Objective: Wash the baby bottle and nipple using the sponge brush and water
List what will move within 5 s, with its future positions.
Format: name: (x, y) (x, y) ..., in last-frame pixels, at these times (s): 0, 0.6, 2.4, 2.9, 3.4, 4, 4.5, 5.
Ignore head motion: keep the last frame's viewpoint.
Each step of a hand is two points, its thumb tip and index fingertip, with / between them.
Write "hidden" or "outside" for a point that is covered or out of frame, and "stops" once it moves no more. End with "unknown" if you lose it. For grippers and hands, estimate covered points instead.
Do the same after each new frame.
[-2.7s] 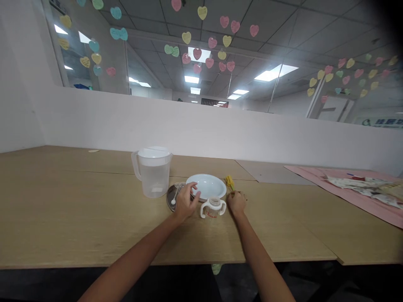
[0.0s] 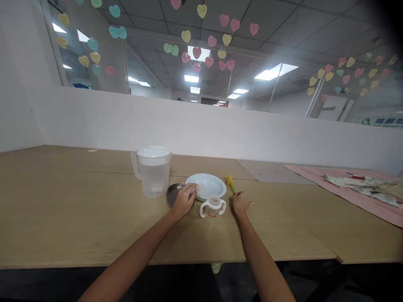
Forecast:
bottle straw with white weighted ball: (196, 190) (197, 189) (203, 188) (204, 186) (211, 188) (215, 185) (218, 184) (219, 181)
left hand: (196, 190)/(200, 187) (196, 190)/(200, 188) (198, 191)/(200, 190) (203, 189)/(205, 189) (211, 189)/(213, 189) (216, 185)/(218, 185) stops
right hand: (238, 195)/(237, 197) (240, 187)/(237, 187) (235, 182)/(231, 187) (233, 182)/(229, 187) unknown

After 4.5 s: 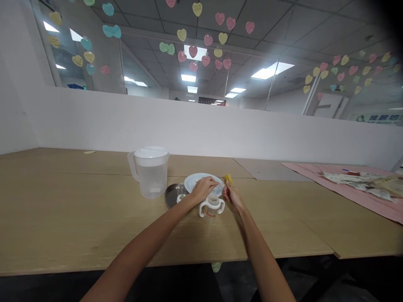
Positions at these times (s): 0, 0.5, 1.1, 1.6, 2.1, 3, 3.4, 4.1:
bottle straw with white weighted ball: (217, 184) (218, 180) (209, 176) (204, 181) (206, 191) (213, 184) (214, 202) (203, 212)
left hand: (217, 185)/(220, 185) (215, 184)/(220, 184) (207, 176)/(209, 176) (204, 181)/(207, 181) (202, 192)/(206, 193) (215, 182)/(217, 181) (210, 193)/(215, 192) (182, 192)/(184, 190)
right hand: (228, 181)/(225, 194) (233, 180)/(233, 191) (253, 187)/(250, 194) (247, 187)/(245, 193) (245, 186)/(242, 191) unknown

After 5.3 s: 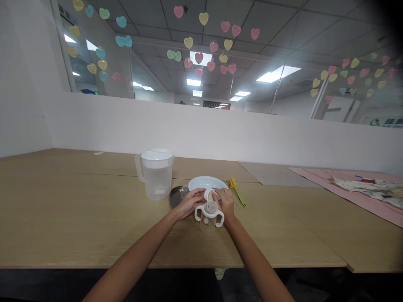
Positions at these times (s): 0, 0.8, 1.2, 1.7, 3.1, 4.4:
right hand: (214, 195)/(212, 191) (211, 195)/(209, 192) (210, 194)/(210, 195) (213, 193)/(212, 197) (211, 196)/(210, 196) (211, 197)/(212, 199)

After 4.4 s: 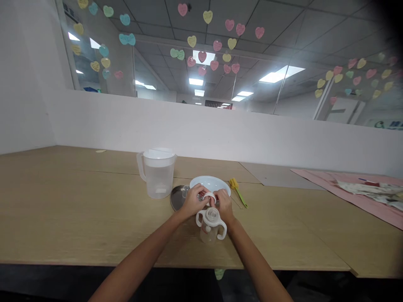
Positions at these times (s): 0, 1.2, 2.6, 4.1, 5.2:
clear baby bottle with white handles: (210, 226) (210, 226) (210, 226) (210, 226) (211, 215)
white screw ring with nipple: (209, 197) (210, 196) (210, 193) (209, 194) (227, 183)
left hand: (208, 197)/(210, 196) (208, 196)/(212, 194) (207, 194)/(210, 187) (204, 196)/(208, 194) (216, 213)/(216, 203)
right hand: (212, 197)/(213, 199) (213, 196)/(212, 194) (213, 196)/(213, 190) (213, 197)/(212, 195) (230, 189)/(229, 181)

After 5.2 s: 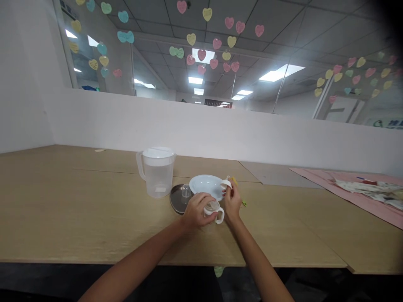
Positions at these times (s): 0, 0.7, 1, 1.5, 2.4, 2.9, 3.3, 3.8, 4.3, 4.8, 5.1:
white screw ring with nipple: (227, 182) (227, 182) (225, 183) (226, 185) (215, 195) (212, 198) stops
left hand: (216, 212)/(216, 202) (211, 204)/(211, 198) stops
right hand: (229, 187)/(228, 180) (227, 188)/(230, 178) (226, 189)/(228, 179) (227, 191)/(228, 181) (217, 202)/(219, 190) (213, 205)/(214, 192) (210, 204)/(213, 189) (207, 204)/(212, 194) stops

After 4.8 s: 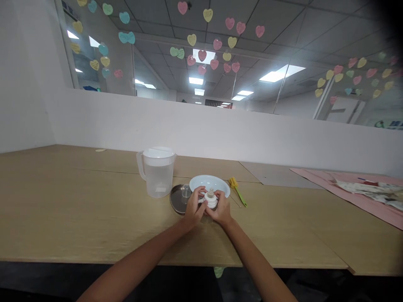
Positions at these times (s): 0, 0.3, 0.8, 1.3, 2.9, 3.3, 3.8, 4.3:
clear bottle cap: (186, 191) (186, 191) (186, 191) (186, 191) (184, 187) (195, 186) (207, 189) (211, 193)
left hand: (206, 200)/(205, 188) (210, 204)/(206, 188) (209, 202)/(205, 187) (211, 202)/(205, 187) (187, 188)/(183, 185) (197, 188)/(194, 179) (204, 195)/(204, 183) (208, 197)/(210, 185)
right hand: (207, 204)/(213, 193) (205, 204)/(211, 194) (205, 203)/(210, 194) (205, 203)/(209, 192) (232, 185)/(227, 188) (233, 186)/(227, 193) (217, 198)/(218, 185) (207, 203)/(216, 185)

